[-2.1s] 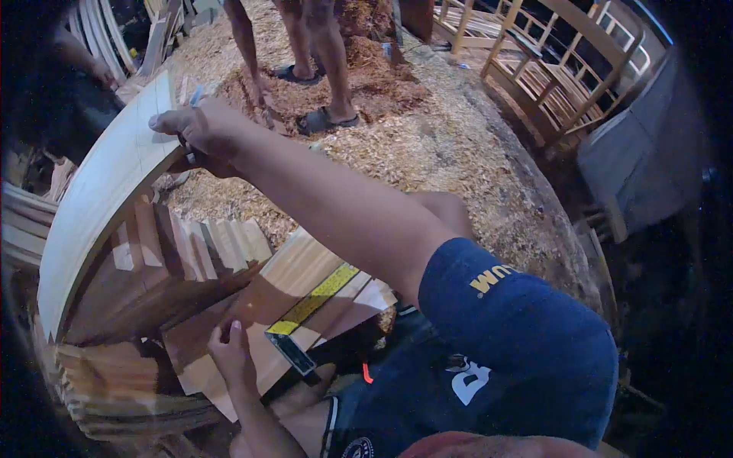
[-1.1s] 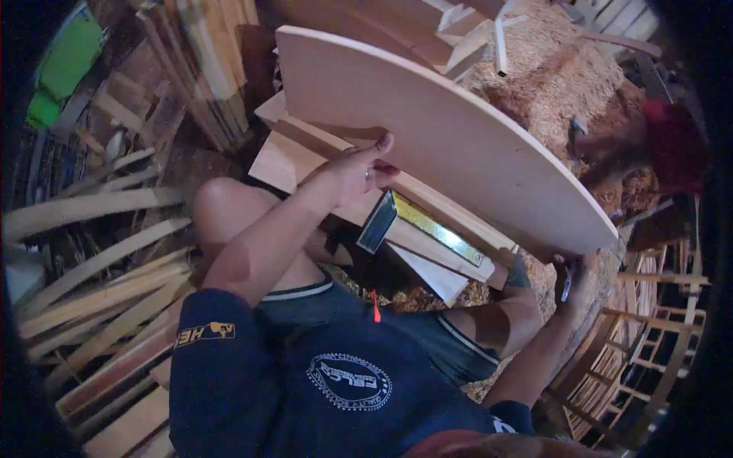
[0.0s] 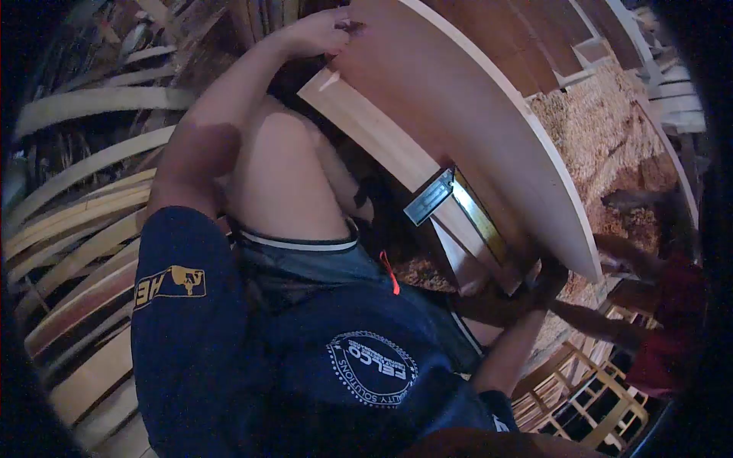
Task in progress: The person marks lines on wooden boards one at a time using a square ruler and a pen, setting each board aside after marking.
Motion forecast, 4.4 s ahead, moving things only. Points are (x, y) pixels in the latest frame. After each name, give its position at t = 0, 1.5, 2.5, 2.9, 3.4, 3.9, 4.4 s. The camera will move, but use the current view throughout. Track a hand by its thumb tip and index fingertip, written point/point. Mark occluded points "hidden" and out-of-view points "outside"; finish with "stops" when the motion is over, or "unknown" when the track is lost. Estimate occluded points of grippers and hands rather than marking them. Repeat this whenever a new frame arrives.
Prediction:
thick pale wooden template board: (470, 126) (479, 127) (467, 147) (441, 127) (445, 136) (441, 137) (452, 143)
clear ballpoint pen: (536, 275) (543, 277) (566, 304) (549, 290) (543, 286) stops
left hand: (350, 43)/(366, 24) (343, 36)/(363, 16) (339, 38)/(343, 26) (312, 24)/(320, 10) (338, 38)/(338, 26) (331, 43)/(335, 31) (362, 52)/(356, 39)
right hand: (540, 259)/(551, 247) (566, 259)/(556, 244) (563, 286)/(561, 276) (545, 271)/(545, 265) stops

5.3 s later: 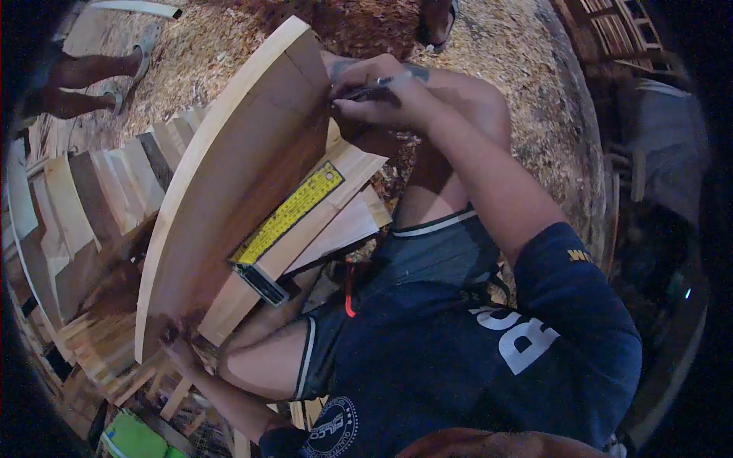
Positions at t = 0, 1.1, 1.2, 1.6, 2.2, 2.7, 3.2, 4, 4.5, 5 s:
yellow try square: (284, 218) (284, 218) (284, 218) (279, 219) (313, 167) (332, 145) (340, 132) stops
clear ballpoint pen: (369, 88) hidden hidden hidden (371, 77) (375, 75) (381, 85) (381, 96) (374, 100) (399, 129)
left hand: (179, 330)/(165, 321) (85, 411)/(65, 377) (115, 368)/(94, 338) (259, 271)/(223, 264) (368, 234)/(363, 209) (366, 223)/(367, 187) (377, 210)/(377, 175) (382, 209)/(380, 176) stops
right hand: (343, 102)/(338, 95) outside unknown

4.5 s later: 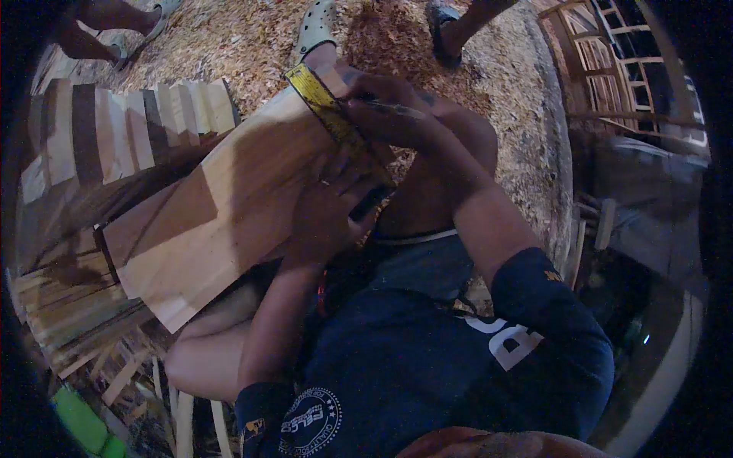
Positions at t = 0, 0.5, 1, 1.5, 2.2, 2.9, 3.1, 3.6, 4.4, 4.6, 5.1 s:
yellow try square: (341, 128) (344, 126) (344, 129) (338, 126) (316, 162) (345, 91) (355, 87) (55, 324) (156, 213) (158, 228) (204, 218)
clear ballpoint pen: (387, 108) (405, 137) (357, 70) (376, 66) (354, 130) (286, 221) (262, 259) (207, 356) (236, 265) (229, 271) (270, 260)
thin yellowish wooden board: (246, 195) (246, 195) (246, 195) (246, 195) (246, 195) (235, 193) (237, 190) (133, 250) (116, 370) (112, 366) (95, 342)
left hand: (378, 208)/(377, 177) (381, 206)/(380, 176) (378, 207)/(378, 175) (371, 206)/(374, 171) (301, 257)/(280, 230) (206, 290)/(212, 283) (200, 297)/(200, 285) (135, 382)/(121, 350) (132, 371)/(130, 361) (127, 368)/(127, 361) (120, 344)/(126, 342)
right hand: (349, 111)/(347, 99) (364, 124)/(362, 107) (326, 78)/(323, 72) (363, 117)/(373, 113) (321, 151)/(300, 116) (339, 112)/(349, 106) (348, 128)/(350, 103) (145, 364)/(105, 282) (191, 276)/(195, 231) (192, 282)/(191, 238) (232, 266)/(234, 231)

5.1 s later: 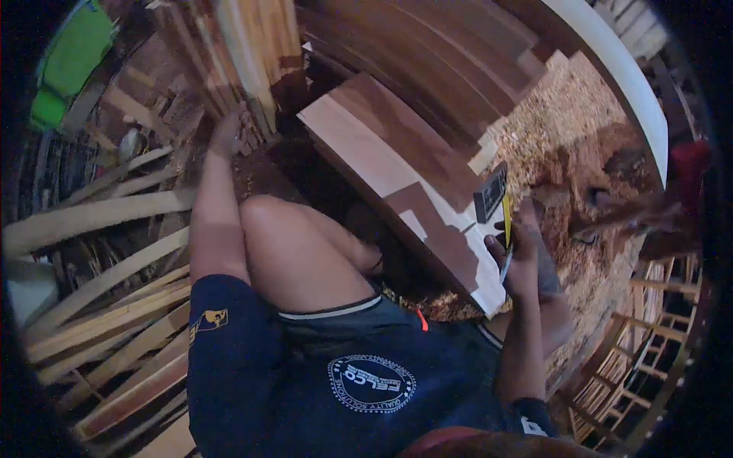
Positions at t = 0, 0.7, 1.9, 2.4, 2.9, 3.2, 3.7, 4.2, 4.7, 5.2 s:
yellow try square: (504, 208) (537, 220) (519, 243) (528, 247) (525, 246) (528, 248) (525, 246) (526, 247) (525, 247) (530, 191)
clear ballpoint pen: (506, 263) (520, 263) (543, 293) (555, 271) (549, 260) (565, 258) (528, 304) (565, 234) (537, 313) (527, 234)
left hand: (237, 100)/(242, 109) (521, 214)/(518, 183) (532, 210)/(538, 201) (539, 220)/(545, 203) (521, 240)/(546, 203) (524, 246)/(547, 204) (519, 242)/(545, 201) (521, 243)/(545, 201) (528, 231)/(544, 200) (439, 209)/(429, 196)
right hand: (488, 240)/(501, 231) (513, 258)/(534, 243) (550, 283)/(547, 277) (551, 254)/(546, 246) (542, 244)/(537, 241) (555, 241)/(549, 238) (522, 288)/(520, 285) (555, 225)/(551, 226) (529, 290)/(530, 287) (534, 217)/(539, 209)

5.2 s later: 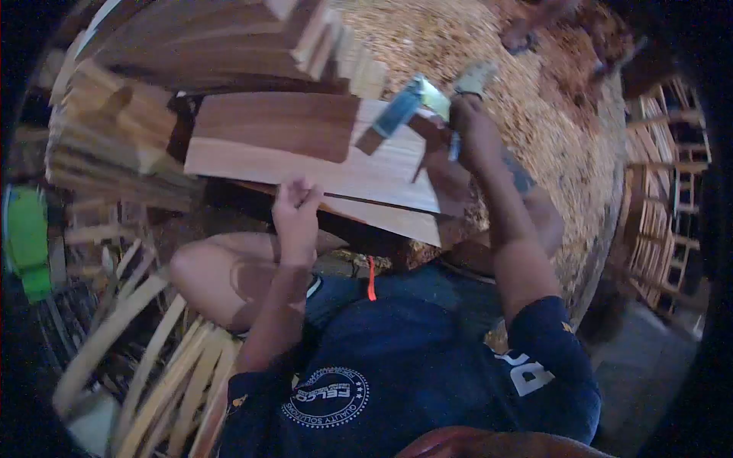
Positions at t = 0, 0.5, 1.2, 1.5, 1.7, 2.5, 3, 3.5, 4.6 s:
thick pale wooden template board: (94, 17) (94, 17) (94, 17) (94, 17) (94, 17) (94, 17) (94, 17) outside (312, 121)
yellow try square: (427, 96) (430, 109) (421, 166) (499, 135) (557, 117) (368, 190) (383, 182) stops
clear ballpoint pen: (455, 145) (453, 153) (453, 207) (531, 186) (567, 185) (403, 214) (488, 168) (634, 83) (493, 155)
thin pinkish wooden board: (326, 149) (307, 155) (296, 182) (149, 146) (96, 10) (340, 158) (289, 193) stops
left hand: (317, 186)/(306, 176) (294, 189)/(299, 199) (247, 199)/(268, 194) (118, 224)/(131, 210) (88, 180)/(93, 162) (345, 120)/(346, 112) (297, 122)/(295, 115) (200, 66)/(240, 44) (176, 178)/(173, 167)
right hand: (451, 122)/(454, 109) (450, 115)/(449, 119) (446, 181)/(447, 183) (505, 150)/(501, 150) (560, 131)/(536, 125) (393, 219)/(395, 182) (512, 50)/(480, 47) outside (492, 114)/(480, 119)

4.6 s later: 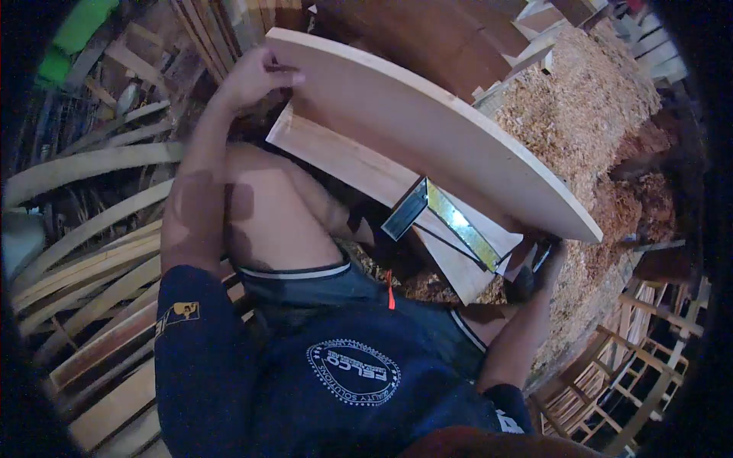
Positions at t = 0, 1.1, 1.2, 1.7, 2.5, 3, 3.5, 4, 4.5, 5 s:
thick pale wooden template board: (435, 132) (411, 120) (414, 116) (409, 120) (412, 140) (409, 136) (403, 132) (405, 133) (399, 130) (405, 130)
clear ballpoint pen: (541, 258) (545, 257) (547, 257) (548, 255) (572, 277) (551, 260) (551, 261) (550, 260) (550, 259) (555, 262)
left hand: (301, 78)/(299, 66) (296, 68)/(291, 51) (296, 69)/(289, 52) (297, 67)/(286, 53) (259, 58)/(259, 50) (273, 29)/(277, 41) (280, 28)/(278, 36) (282, 29)/(281, 39) (274, 31)/(269, 36) (297, 23)/(286, 34)
right hand: (559, 229)/(549, 227) (559, 225)/(546, 216) (559, 225)/(547, 216) (557, 225)/(547, 217) (565, 259)/(563, 249) (542, 248)/(543, 242) (543, 247)/(546, 242) (542, 247)/(544, 242) (542, 246)/(543, 242) (548, 246)/(545, 240)

